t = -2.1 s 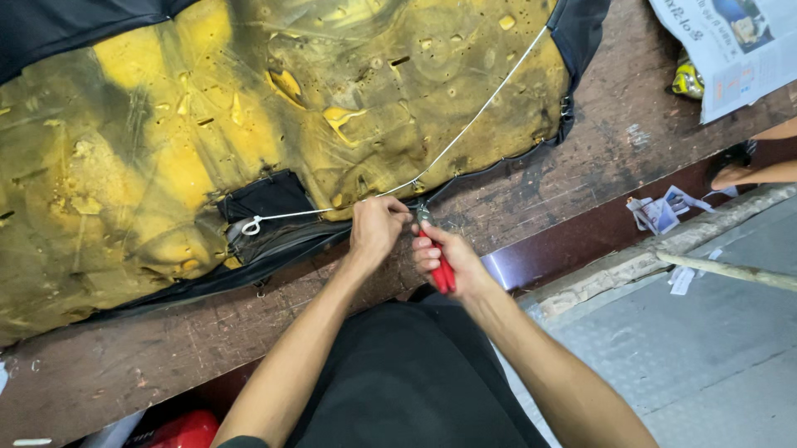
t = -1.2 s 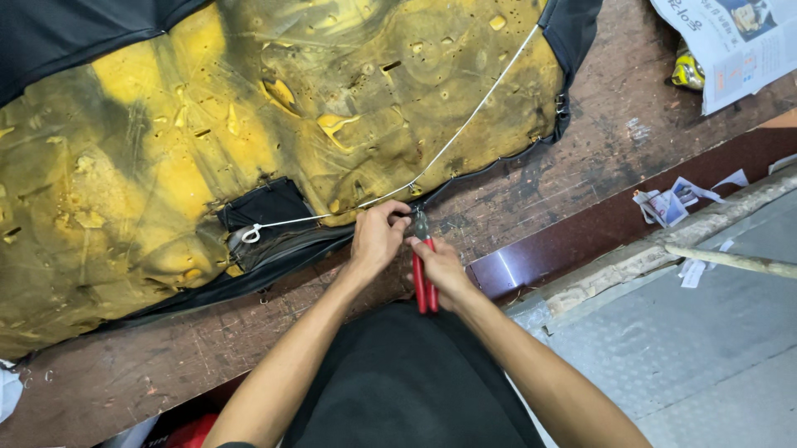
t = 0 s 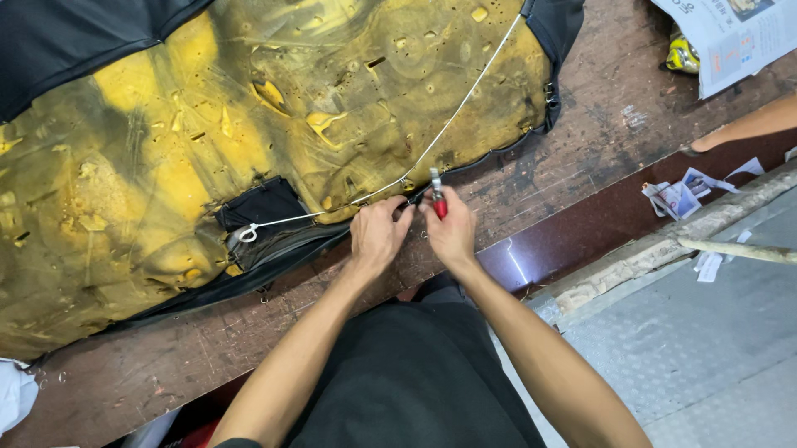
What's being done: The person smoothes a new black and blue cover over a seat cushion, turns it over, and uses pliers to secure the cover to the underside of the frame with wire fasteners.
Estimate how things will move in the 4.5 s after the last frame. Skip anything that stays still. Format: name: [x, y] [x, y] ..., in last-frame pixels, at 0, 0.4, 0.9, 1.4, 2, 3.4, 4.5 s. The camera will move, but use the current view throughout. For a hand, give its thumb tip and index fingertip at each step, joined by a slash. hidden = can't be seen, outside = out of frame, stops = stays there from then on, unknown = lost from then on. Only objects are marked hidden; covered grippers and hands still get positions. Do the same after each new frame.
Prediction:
red-handled pliers: [438, 203] [422, 201] [423, 200] [424, 202] [433, 205] hidden [521, 204]
left hand: [410, 210]/[405, 200] [406, 204]/[400, 202] [409, 206]/[401, 206] [403, 206]/[403, 209] [412, 206]/[401, 213] [434, 190]/[427, 180] [485, 229]/[486, 218]
right hand: [424, 206]/[430, 197] [416, 200]/[419, 184] [416, 201]/[420, 186] [413, 202]/[419, 189] [419, 208]/[419, 197] [484, 223]/[480, 207] [509, 186]/[508, 195]

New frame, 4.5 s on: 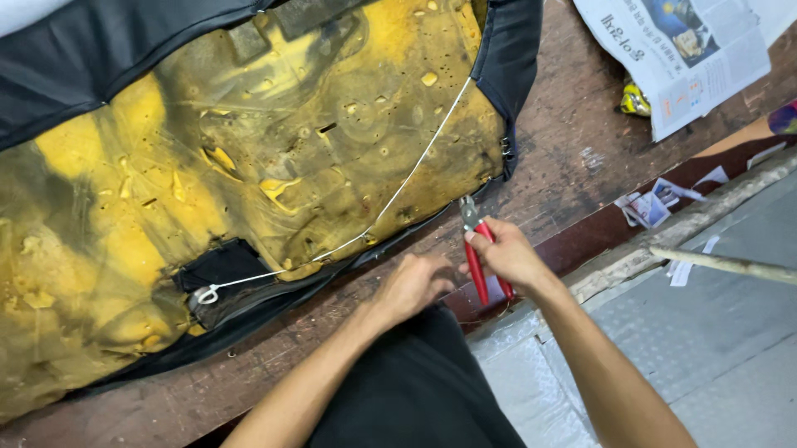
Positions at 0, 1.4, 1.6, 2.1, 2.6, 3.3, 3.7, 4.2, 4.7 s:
red-handled pliers: [479, 251] [473, 250] [473, 248] [463, 226] [479, 246] [474, 236] [499, 269] [501, 235] [500, 231]
left hand: [444, 278]/[445, 266] [430, 224]/[430, 219] [430, 223]/[431, 217] [428, 224]/[431, 220] [435, 227]/[434, 221] [438, 229]/[434, 226] [433, 231]/[440, 212] [451, 225]/[458, 199] [442, 224]/[458, 202]
right hand: [467, 234]/[467, 242] [458, 230]/[442, 238] [455, 230]/[444, 237] [478, 240]/[476, 223] [472, 249]/[473, 245] [485, 257]/[484, 244] [489, 267]/[490, 260] [483, 225]/[478, 225] [489, 216]/[478, 223]

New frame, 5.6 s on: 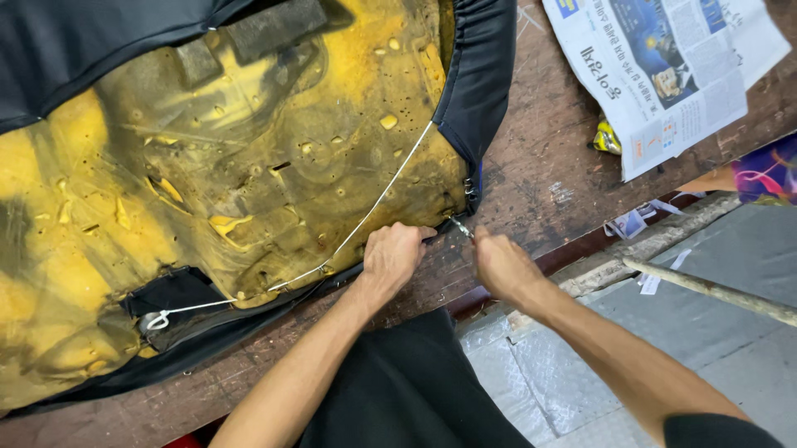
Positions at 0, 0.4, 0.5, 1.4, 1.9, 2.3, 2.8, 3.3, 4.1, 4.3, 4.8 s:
red-handled pliers: [470, 235] [486, 266] [484, 280] [456, 259] [475, 241] [480, 239] [477, 233] [469, 235] [476, 249] [466, 263] [471, 263]
left hand: [422, 245]/[434, 230] [420, 246]/[434, 228] [423, 249]/[435, 227] [417, 237]/[423, 216] [416, 234]/[420, 219] [417, 233]/[421, 220] [417, 235]/[421, 223] [420, 234]/[422, 222] [416, 232]/[418, 222] [421, 234]/[425, 219] [418, 241]/[426, 228]
right hand: [481, 249]/[479, 249] [490, 276]/[495, 279] [467, 277]/[480, 288] [448, 238]/[438, 254] [481, 211]/[462, 222] [488, 209]/[470, 215] [484, 205]/[466, 208] [478, 203]/[463, 209] [476, 251]/[480, 258] [449, 258]/[464, 266] [457, 246]/[462, 267]

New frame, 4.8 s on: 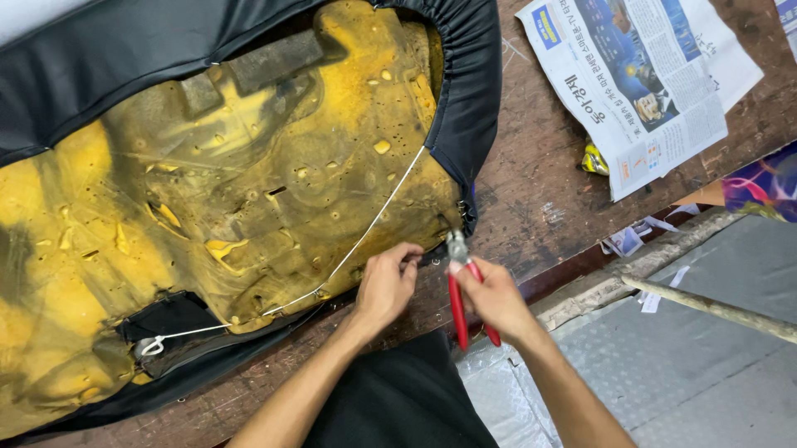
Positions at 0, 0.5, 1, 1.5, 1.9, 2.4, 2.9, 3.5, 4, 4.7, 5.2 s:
red-handled pliers: [466, 285] [469, 260] [468, 257] [464, 265] [462, 291] [452, 334] [473, 281] [461, 265] [463, 277] [456, 267] [464, 260]
left hand: [413, 263]/[421, 250] [412, 267]/[419, 258] [413, 268]/[419, 260] [419, 261]/[420, 257] [418, 261]/[420, 254] [409, 263]/[423, 261] [440, 333]/[458, 311] [411, 279]/[419, 268] [401, 272]/[412, 261] [400, 272]/[412, 262] [412, 263]/[417, 245]
right hand: [451, 269]/[456, 289] [470, 227]/[453, 242] [474, 221]/[455, 231] [465, 234]/[454, 244] [452, 283]/[452, 284] [432, 317]/[448, 336] [470, 250]/[452, 267] [473, 238]/[455, 247] [472, 242]/[453, 254] [472, 238]/[452, 238] [451, 250]/[453, 258]

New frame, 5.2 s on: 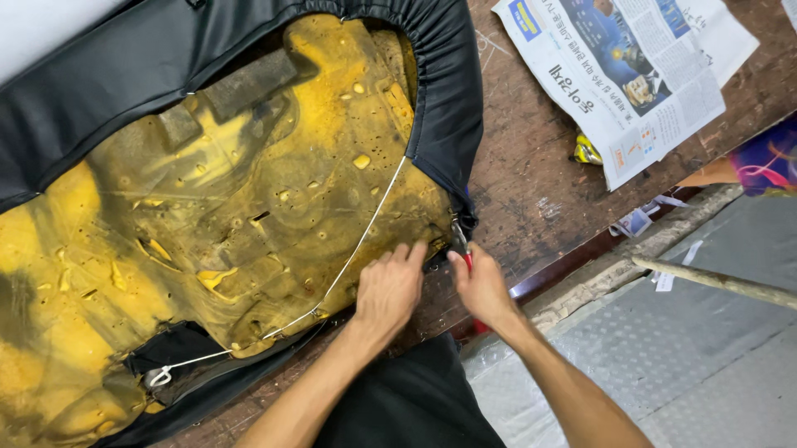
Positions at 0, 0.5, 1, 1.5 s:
red-handled pliers: [466, 259] [473, 244] [489, 286] [473, 317]
left hand: [413, 265]/[417, 247] [418, 264]/[423, 242] [419, 267]/[426, 238] [433, 269]/[445, 263]
right hand: [452, 250]/[455, 257] [484, 260]/[487, 254] [477, 261]/[468, 275] [450, 308]/[459, 321]

